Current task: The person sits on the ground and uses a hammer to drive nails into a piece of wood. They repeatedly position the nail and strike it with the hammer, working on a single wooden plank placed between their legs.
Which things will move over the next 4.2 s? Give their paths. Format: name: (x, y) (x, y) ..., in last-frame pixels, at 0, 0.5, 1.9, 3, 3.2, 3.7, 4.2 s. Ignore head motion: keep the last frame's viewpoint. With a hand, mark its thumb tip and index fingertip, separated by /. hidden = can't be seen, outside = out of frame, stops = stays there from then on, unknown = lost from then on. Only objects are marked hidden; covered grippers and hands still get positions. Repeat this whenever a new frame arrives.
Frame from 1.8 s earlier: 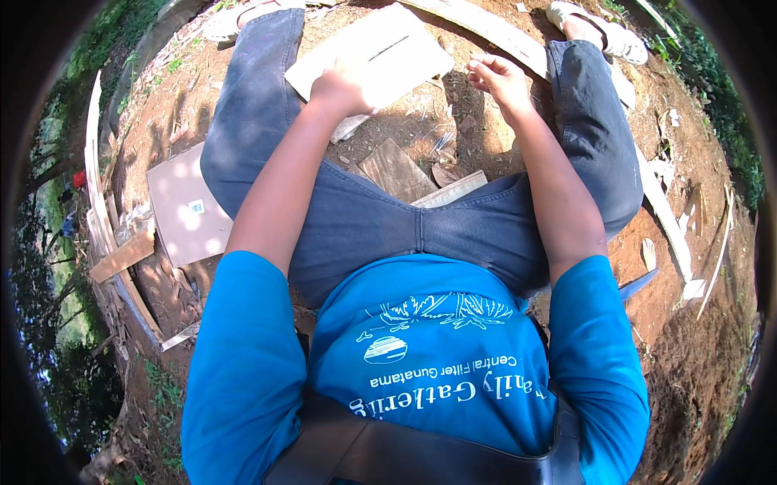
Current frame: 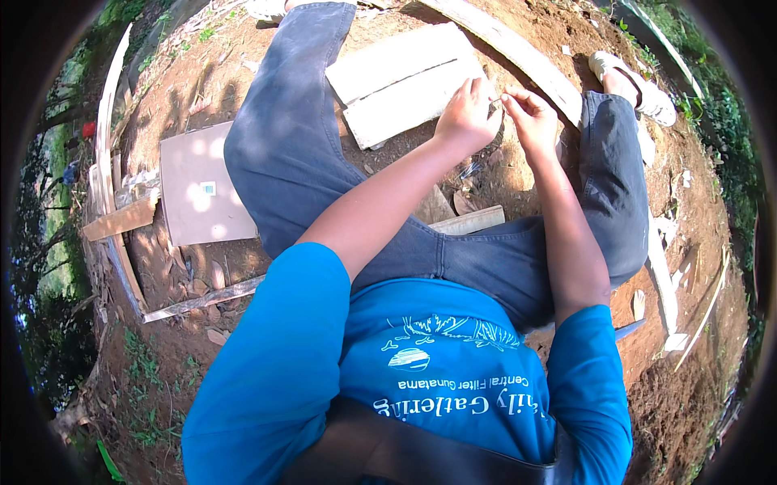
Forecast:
small metal nail: (498, 98) (508, 88) (516, 95) (482, 73) (481, 74) (477, 74) hidden
left hand: (499, 113)/(489, 93) (474, 107)/(467, 79) (462, 99)/(449, 69) (479, 81)/(477, 70) (470, 80)/(472, 68) (468, 81)/(468, 69) (479, 79)/(479, 73)
right hand: (502, 98)/(505, 90) (505, 93)/(508, 89) (512, 99)/(514, 94) (486, 77)/(488, 71) (484, 78)/(487, 72) (480, 76)/(483, 71) (512, 70)/(511, 64)

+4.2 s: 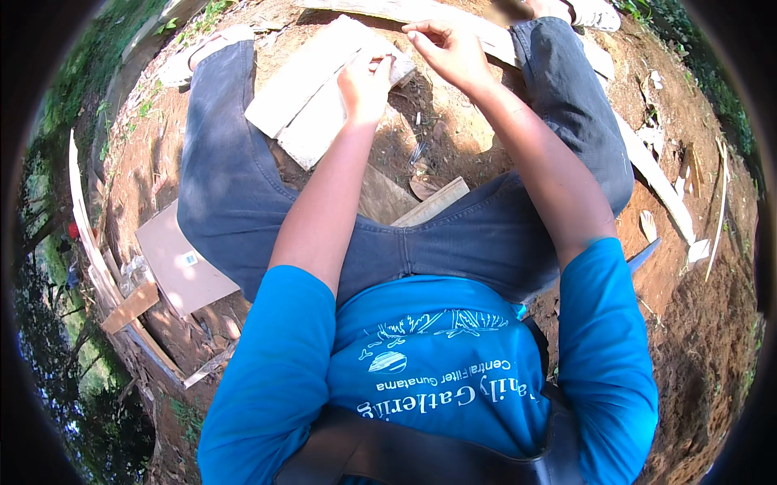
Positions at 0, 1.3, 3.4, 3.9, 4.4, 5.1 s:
wooden-handled claw hammer: hidden (615, 224) (427, 92) (433, 84) (440, 70) (436, 88)
left hand: (388, 61)/(386, 55) (360, 48)/(363, 46) (390, 67)/(383, 56) (363, 105)/(343, 64) (360, 107)/(335, 71) (365, 104)/(345, 69)
right hand: (411, 38)/(409, 32) (610, 221)/(604, 226) (433, 124)/(436, 101) (434, 122)/(442, 94) (439, 117)/(448, 79) (434, 118)/(445, 93)

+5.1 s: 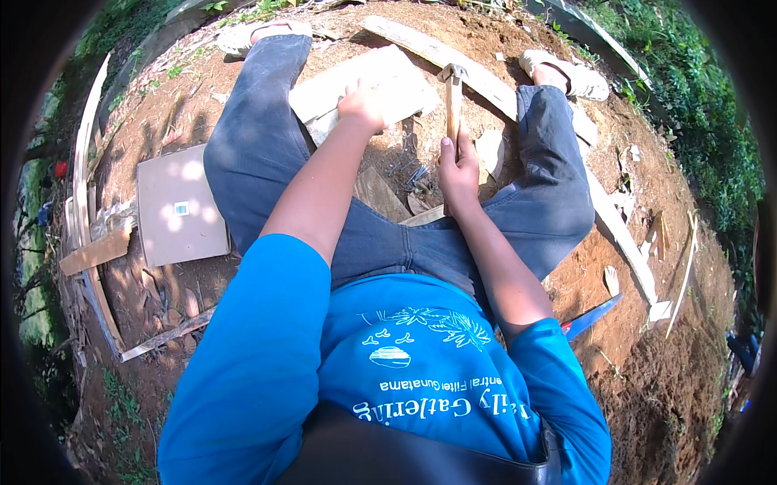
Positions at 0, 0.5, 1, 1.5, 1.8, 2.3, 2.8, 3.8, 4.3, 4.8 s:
pale wooden plank panel: (364, 93) (358, 95) (364, 91) (365, 90) (365, 90) (356, 93) (365, 93) (367, 85) (352, 105) (356, 99)
wooden-handled claw hammer: (454, 119) (452, 98) (476, 92) (450, 123) (445, 115) (438, 115) (466, 116) (493, 132) (493, 138) (491, 138)
left hand: (387, 121)/(380, 88) (384, 124)/(374, 93) (390, 126)/(370, 82) (389, 123)/(378, 91) (386, 121)/(377, 90) (384, 123)/(373, 89) (383, 111)/(374, 82) (338, 80)/(346, 84) (345, 106)/(306, 109) (398, 129)/(406, 110)
right hand: (447, 141)/(459, 126) (437, 138)/(453, 110) (455, 129)/(476, 104) (441, 131)/(452, 119) (441, 134)/(453, 114) (436, 128)/(447, 108) (452, 130)/(454, 119) (483, 136)/(478, 140) stops

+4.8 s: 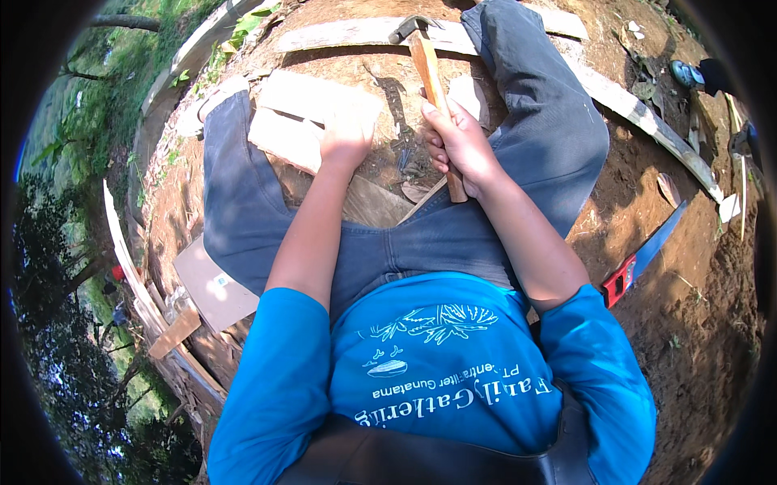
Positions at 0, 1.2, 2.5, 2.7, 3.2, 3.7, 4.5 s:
wooden-handled claw hammer: (437, 99) (430, 99) (439, 76) stops
left hand: (367, 124)/(364, 104) (364, 130)/(318, 112) (351, 122)/(308, 105) (352, 123)/(307, 105) (354, 123)/(307, 106) (353, 118)/(315, 100) (411, 162)/(401, 159)
right hand: (423, 107)/(423, 111) (418, 111)/(421, 105) (371, 111)/(362, 95) (373, 114)/(363, 100) (373, 115)/(362, 97) (407, 72)/(423, 67) (429, 76)/(441, 73)

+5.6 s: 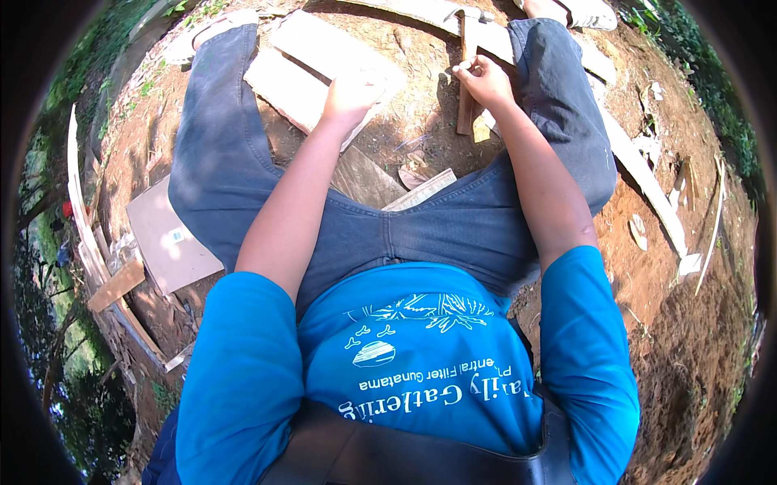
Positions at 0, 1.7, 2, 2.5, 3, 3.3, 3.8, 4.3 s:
pale wooden plank panel: (323, 75) (323, 75) (323, 75) (323, 75) (322, 67) (323, 72) (328, 46) (316, 47)
wooden-handled claw hammer: (466, 70) (466, 70) (480, 61) (423, 113) (438, 86) (444, 60) (440, 55) (431, 57)
left hand: (384, 86)/(385, 79) (378, 83)/(380, 76) (377, 83)/(380, 76) (379, 83)/(382, 75) (385, 113)/(376, 67) (340, 141)/(352, 88) (386, 80)/(351, 37) (384, 32)/(389, 29)
right hand: (454, 71)/(465, 70) (459, 72)/(483, 61) (469, 55)/(474, 60) (417, 137)/(420, 121) (418, 93)/(420, 89) (426, 58)/(429, 64) (423, 58)/(430, 51) (418, 62)/(423, 66)

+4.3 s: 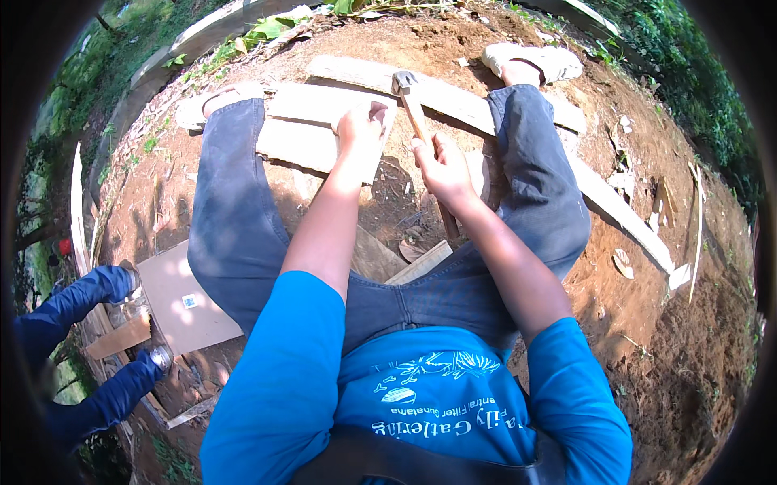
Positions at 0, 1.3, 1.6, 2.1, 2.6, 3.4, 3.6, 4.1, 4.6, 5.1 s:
wooden-handled claw hammer: (425, 139) (429, 111) (423, 118) (425, 127) (420, 147) (421, 130) (433, 126) (428, 155) (444, 120) (461, 93)
left hand: (381, 112)/(385, 110) (377, 114)/(374, 111) (378, 113)/(376, 110) (383, 114)/(382, 112) (385, 114)/(383, 111) (349, 135)/(339, 115) (350, 130)/(341, 110) (352, 130)/(343, 110) (349, 131)/(341, 112) (346, 132)/(337, 113)
right hand: (415, 145)/(419, 148) (413, 123)/(414, 110) (412, 129)/(412, 117) (412, 135)/(413, 122) (409, 142)/(413, 133) (410, 128)/(411, 125) (412, 131)/(413, 126) (424, 132)/(417, 135) (437, 108)/(427, 108) (443, 102)/(434, 93)

